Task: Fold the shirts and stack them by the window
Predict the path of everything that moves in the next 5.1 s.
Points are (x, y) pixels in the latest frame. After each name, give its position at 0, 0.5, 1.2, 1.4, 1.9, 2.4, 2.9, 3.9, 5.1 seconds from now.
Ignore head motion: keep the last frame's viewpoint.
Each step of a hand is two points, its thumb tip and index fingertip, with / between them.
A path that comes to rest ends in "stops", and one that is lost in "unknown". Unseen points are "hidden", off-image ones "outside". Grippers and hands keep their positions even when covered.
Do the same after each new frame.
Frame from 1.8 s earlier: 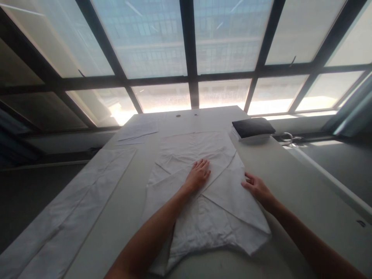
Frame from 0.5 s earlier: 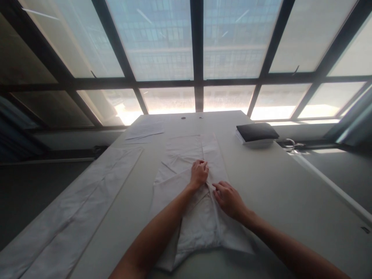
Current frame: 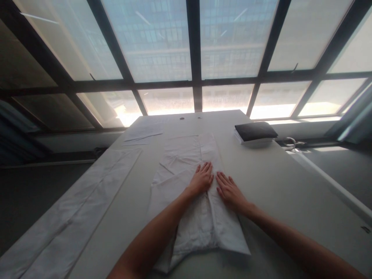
left hand: (213, 176)/(214, 166) (213, 176)/(212, 165) (214, 176)/(213, 165) (214, 176)/(213, 165) (215, 176)/(210, 164) (215, 176)/(210, 164) (213, 175)/(210, 164) (208, 174)/(209, 163) (203, 166)/(206, 160)
right hand: (217, 187)/(214, 176) (209, 152)/(209, 146) (207, 138)/(211, 134) (206, 136)/(210, 130) (199, 142)/(202, 138) (201, 135)/(204, 130) (204, 149)/(204, 143) (236, 272)/(218, 236) (207, 175)/(205, 166)

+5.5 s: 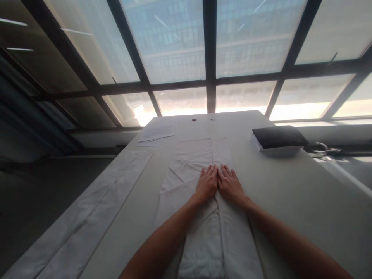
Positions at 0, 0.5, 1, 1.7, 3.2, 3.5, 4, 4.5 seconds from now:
white shirt: (205, 195) (206, 199) (203, 202) (201, 203) (215, 204) (215, 204) (217, 205) (220, 207)
left hand: (216, 178)/(218, 167) (218, 183)/(217, 171) (175, 196)/(172, 184) (162, 202)/(162, 198) (214, 205)/(215, 189) (213, 206)/(215, 190) (202, 239)/(202, 211) (229, 275)/(232, 245)

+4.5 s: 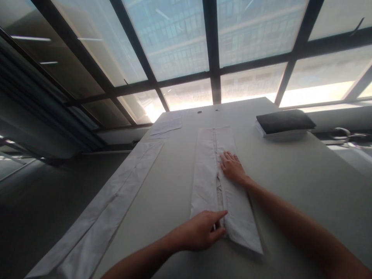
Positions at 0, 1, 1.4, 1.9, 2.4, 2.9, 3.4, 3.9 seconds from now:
white shirt: (219, 182) (221, 186) (220, 190) (220, 187) (218, 184) (218, 185) (218, 184) (220, 187)
left hand: (224, 229)/(229, 211) (228, 268)/(230, 221) (207, 168)/(205, 157) (203, 143)/(201, 138) (205, 137)/(202, 134) (208, 137)/(207, 139) (220, 157)/(224, 152) (220, 156)/(225, 151)
right hand: (222, 163)/(221, 154) (220, 168)/(218, 158) stops

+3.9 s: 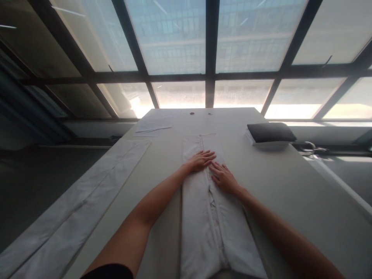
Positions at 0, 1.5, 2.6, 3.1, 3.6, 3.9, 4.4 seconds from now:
white shirt: (210, 194) (213, 175) (215, 176) (214, 180) stops
left hand: (212, 162)/(217, 157) (212, 166)/(206, 157) (184, 153)/(184, 147) (174, 161)/(171, 155) (182, 164)/(180, 158) (207, 170)/(207, 161) (170, 162)/(167, 157)
right hand: (213, 176)/(209, 167) (242, 192)/(243, 197) (230, 171)/(232, 162) (230, 173)/(230, 164) stops

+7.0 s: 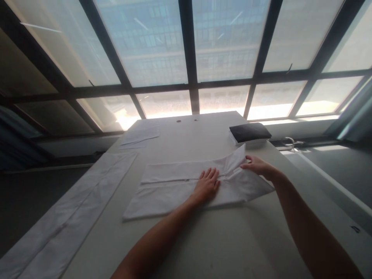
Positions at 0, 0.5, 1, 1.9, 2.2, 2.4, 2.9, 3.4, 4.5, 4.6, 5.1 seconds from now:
white shirt: (198, 184) (186, 185) (181, 186) stops
left hand: (219, 181)/(219, 171) (214, 171)/(215, 163) (210, 167)/(209, 162) (207, 171)/(205, 161) (207, 169)/(200, 160) (208, 169)/(200, 160) (210, 170)/(207, 161) (218, 176)/(215, 166) (207, 169)/(207, 162) (206, 169)/(206, 161) (204, 168)/(202, 160)
right hand: (239, 166)/(238, 162) (219, 164)/(221, 159) (212, 160)/(211, 158) (216, 156)/(217, 158) (215, 181)/(212, 171) (217, 206)/(210, 188) (234, 206)/(216, 193) (222, 206)/(216, 191) (203, 198)/(205, 179) (200, 212)/(203, 188) (211, 179)/(210, 169)

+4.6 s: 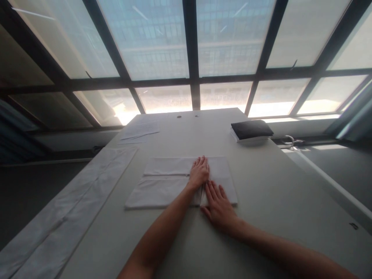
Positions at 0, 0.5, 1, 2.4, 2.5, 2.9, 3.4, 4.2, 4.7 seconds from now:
white shirt: (183, 181) (182, 181) (184, 181) (186, 182) (186, 182) (186, 182) (186, 181) (199, 182) (200, 181)
left hand: (208, 166)/(207, 158) (205, 165)/(204, 157) (197, 161)/(197, 154) (148, 170)/(145, 164) (146, 171)/(144, 165) (147, 176)/(142, 177) (148, 173)/(144, 177) (182, 171)/(185, 168) (190, 168)/(187, 165)
right hand: (202, 209)/(204, 185) (212, 176)/(212, 166) (227, 157)/(227, 153) (206, 177)/(207, 167) stops

